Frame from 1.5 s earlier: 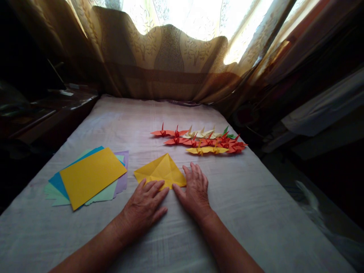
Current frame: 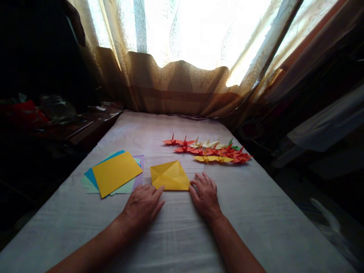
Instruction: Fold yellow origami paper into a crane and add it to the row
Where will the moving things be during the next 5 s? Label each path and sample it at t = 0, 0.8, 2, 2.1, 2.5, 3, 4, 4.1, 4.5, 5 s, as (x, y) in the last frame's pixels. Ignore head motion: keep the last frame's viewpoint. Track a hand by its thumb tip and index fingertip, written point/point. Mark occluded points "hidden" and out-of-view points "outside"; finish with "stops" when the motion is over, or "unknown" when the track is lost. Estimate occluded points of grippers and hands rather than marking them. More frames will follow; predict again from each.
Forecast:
left hand: (161, 201)/(162, 192) (171, 187)/(168, 177) (160, 190)/(169, 183) (159, 192)/(167, 184) (161, 187)/(168, 182) (163, 193)/(172, 187) (161, 208)/(166, 195) stops
right hand: (192, 187)/(190, 184) (190, 177)/(183, 173) (183, 176)/(186, 180) (182, 175)/(184, 179) (181, 174)/(183, 178) (180, 174)/(182, 174) (178, 175)/(175, 174) stops

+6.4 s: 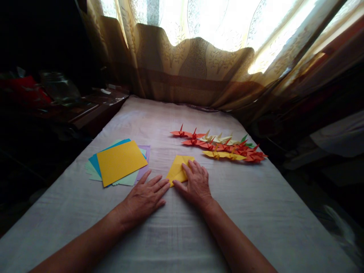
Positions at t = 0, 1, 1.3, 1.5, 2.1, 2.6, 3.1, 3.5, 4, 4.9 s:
creased yellow origami paper: (179, 171) (179, 171) (178, 172) (178, 171) (182, 178) (184, 183) (183, 186) (185, 189) (183, 188) (178, 180)
left hand: (167, 201)/(171, 186) (164, 204)/(169, 190) (155, 209)/(161, 195) (160, 198)/(159, 194) (158, 181)/(166, 182) (169, 191)/(174, 179) (172, 195)/(173, 174) (176, 209)/(170, 186) (176, 209)/(169, 195) (157, 174)/(165, 175)
right hand: (175, 179)/(182, 165) (171, 189)/(171, 172) (171, 189)/(171, 171) (171, 189)/(171, 171) (192, 173)/(188, 165) (194, 178)/(187, 172) (195, 172)/(190, 173) (198, 171)/(194, 173) (200, 171)/(196, 174) (200, 178)/(192, 168)

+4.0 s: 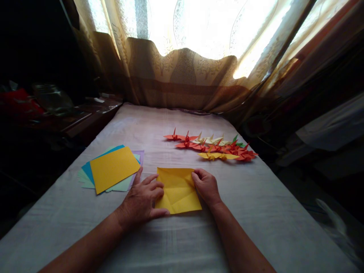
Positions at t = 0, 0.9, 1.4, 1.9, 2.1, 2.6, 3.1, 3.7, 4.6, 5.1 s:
creased yellow origami paper: (177, 190) (173, 183) (168, 179) (164, 176) (163, 176) (163, 173) (165, 170) stops
left hand: (171, 212)/(163, 198) (152, 178)/(160, 179) (164, 180)/(160, 167) (162, 178)/(165, 175) (163, 178)/(165, 179) (159, 197)/(163, 189) (156, 176)/(159, 169) (174, 202)/(177, 189) stops
right hand: (193, 173)/(190, 176) (195, 180)/(186, 170) (188, 181)/(184, 177) (183, 182)/(177, 172) (178, 184)/(174, 184) (181, 186)/(178, 187) (184, 182)/(185, 187) (185, 182)/(185, 187) (186, 183)/(187, 187) (188, 181)/(187, 183)

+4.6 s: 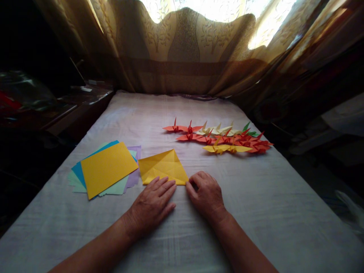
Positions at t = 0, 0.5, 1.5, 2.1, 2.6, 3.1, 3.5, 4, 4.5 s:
left hand: (174, 204)/(177, 187) (175, 203)/(178, 186) (175, 202)/(178, 187) (174, 202)/(178, 186) (178, 206)/(180, 186) (161, 211)/(167, 187) (156, 209)/(161, 185) (155, 205)/(159, 183) (144, 202)/(149, 181)
right hand: (189, 181)/(190, 186) (192, 180)/(190, 182) (194, 179)/(192, 178) (184, 180)/(187, 165) (189, 180)/(189, 168) stops

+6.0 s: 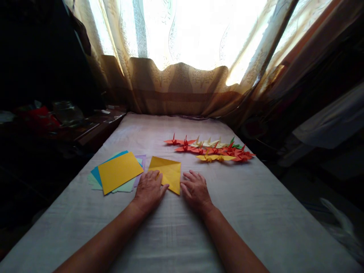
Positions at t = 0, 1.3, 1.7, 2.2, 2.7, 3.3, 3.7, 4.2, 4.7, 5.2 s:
left hand: (167, 183)/(163, 176) (158, 192)/(161, 192) (156, 190)/(157, 192) (157, 193)/(163, 189) (158, 194)/(162, 190) (158, 196)/(163, 191) (155, 193)/(160, 186) (156, 193)/(162, 193) (154, 195)/(163, 193) (153, 195)/(163, 193)
right hand: (182, 185)/(178, 183) (184, 185)/(181, 184) (178, 175)/(180, 178) (178, 174)/(181, 178) (179, 174)/(180, 175) (176, 176)/(172, 173) (174, 178)/(172, 174) (175, 177)/(172, 174) (175, 177)/(172, 174) (169, 184)/(172, 173)

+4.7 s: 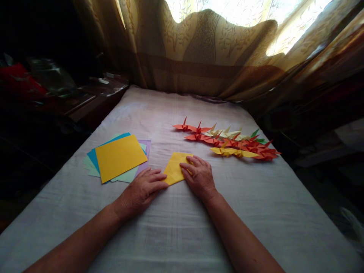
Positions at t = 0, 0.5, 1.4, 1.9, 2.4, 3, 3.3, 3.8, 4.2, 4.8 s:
creased yellow origami paper: (176, 169) (177, 168) (176, 169) (178, 169) (175, 169) (175, 171) (173, 171) (183, 180) (183, 178) (186, 176)
left hand: (158, 188)/(169, 187) (157, 188)/(169, 187) (146, 194)/(159, 191) (146, 196)/(161, 190) (144, 197)/(159, 192) (165, 164)/(177, 159) (167, 161)/(176, 160) (160, 181)/(163, 181) (163, 186)/(166, 182) (164, 187)/(165, 187)
right hand: (183, 169)/(180, 165) (175, 177)/(180, 164) (191, 172)/(182, 164) (161, 203)/(158, 179) (182, 180)/(180, 162) (189, 178)/(190, 163) (192, 177)/(186, 169) (204, 170)/(197, 167) (194, 194)/(181, 182) (195, 203)/(188, 194)

